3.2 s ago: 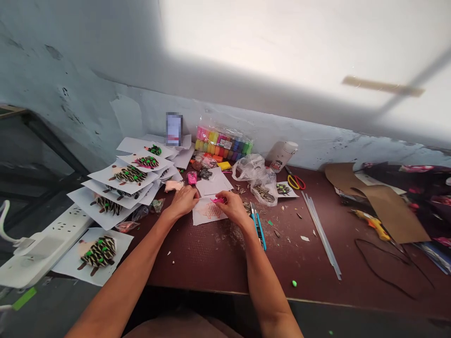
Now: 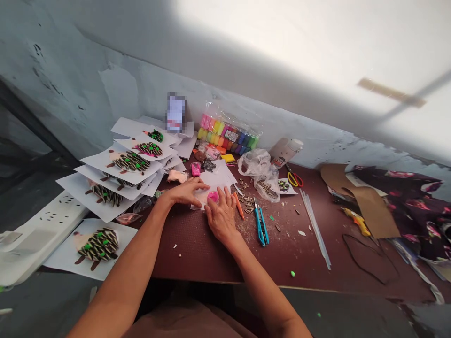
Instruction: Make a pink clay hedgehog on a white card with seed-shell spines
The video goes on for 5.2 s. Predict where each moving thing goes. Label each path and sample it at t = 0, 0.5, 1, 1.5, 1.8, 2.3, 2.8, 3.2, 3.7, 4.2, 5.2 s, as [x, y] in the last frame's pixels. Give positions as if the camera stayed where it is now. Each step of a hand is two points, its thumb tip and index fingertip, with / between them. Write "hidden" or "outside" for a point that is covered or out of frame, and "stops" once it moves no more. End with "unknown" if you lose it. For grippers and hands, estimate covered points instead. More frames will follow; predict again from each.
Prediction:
right hand: [206, 205]/[207, 200] [208, 206]/[206, 201] [202, 207]/[200, 203] [206, 206]/[205, 199] [206, 207]/[204, 201] [208, 205]/[205, 202] [213, 199]/[211, 200] [211, 198]/[209, 197] [208, 205]/[205, 202] [204, 207]/[200, 204] [203, 208]/[200, 202]

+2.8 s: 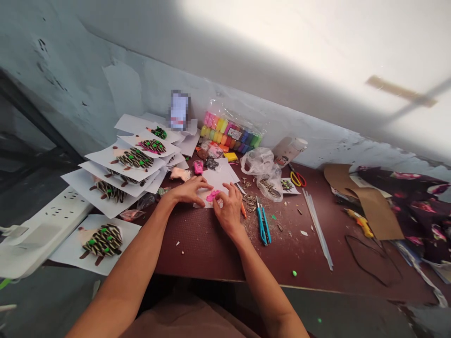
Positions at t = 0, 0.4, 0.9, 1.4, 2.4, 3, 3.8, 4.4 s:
right hand: [215, 198]/[213, 198] [214, 196]/[212, 195] [210, 203]/[207, 201] [207, 206]/[202, 202] [206, 206]/[202, 200] [212, 201]/[210, 195] [214, 196]/[211, 192] [211, 193]/[210, 195]

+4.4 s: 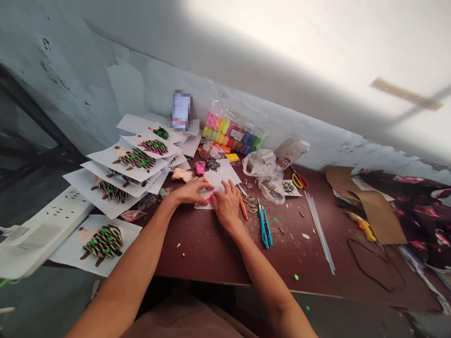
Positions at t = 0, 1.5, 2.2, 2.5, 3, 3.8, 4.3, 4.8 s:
right hand: [212, 194]/[212, 197] [221, 202]/[213, 194] [220, 200]/[213, 192] [219, 198]/[211, 192] [219, 198]/[209, 192] [223, 206]/[211, 197] stops

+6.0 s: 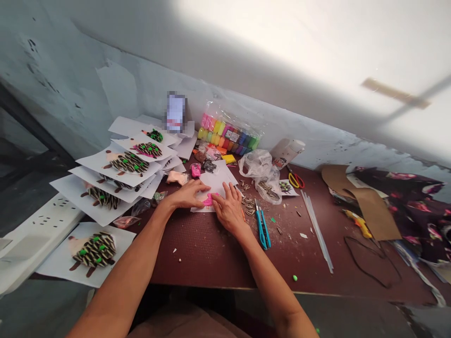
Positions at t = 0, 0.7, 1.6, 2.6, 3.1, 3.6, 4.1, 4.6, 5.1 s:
left hand: [202, 204]/[211, 190] [206, 206]/[212, 191] [198, 202]/[210, 190] [195, 188]/[206, 184] stops
right hand: [214, 200]/[210, 195] [217, 201]/[216, 194] [217, 207]/[215, 197] [219, 206]/[216, 204] [214, 210]/[212, 205] [210, 214]/[207, 205] [212, 213]/[210, 206] [217, 212]/[217, 205] [217, 213]/[214, 207]

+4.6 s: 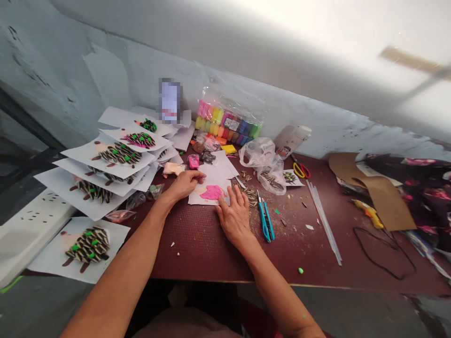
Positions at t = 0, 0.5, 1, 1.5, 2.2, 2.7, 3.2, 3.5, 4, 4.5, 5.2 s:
left hand: [195, 180]/[206, 178] [195, 180]/[206, 178] [195, 181]/[206, 178] [195, 181]/[206, 178] [195, 181]/[206, 178] [199, 188]/[207, 179] [201, 198]/[208, 181] stops
right hand: [217, 205]/[218, 198] [218, 206]/[215, 200] [215, 200]/[216, 191] [224, 196]/[222, 191] [217, 197]/[217, 189] [220, 192]/[215, 186] [219, 194]/[212, 185] [217, 192]/[209, 185] [215, 193]/[206, 188] [218, 197]/[207, 190] [216, 193]/[205, 188]

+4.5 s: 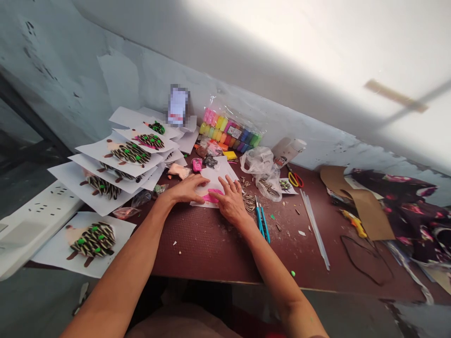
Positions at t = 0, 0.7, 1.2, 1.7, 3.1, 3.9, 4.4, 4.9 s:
left hand: [202, 200]/[210, 184] [202, 200]/[210, 184] [202, 200]/[210, 185] [202, 200]/[209, 184] [195, 196]/[209, 184] stops
right hand: [218, 200]/[208, 193] [216, 196]/[207, 191] [215, 195]/[207, 190] [221, 198]/[210, 191] [220, 205]/[208, 194] [227, 210]/[216, 197] [232, 210]/[221, 197] [224, 210]/[218, 197]

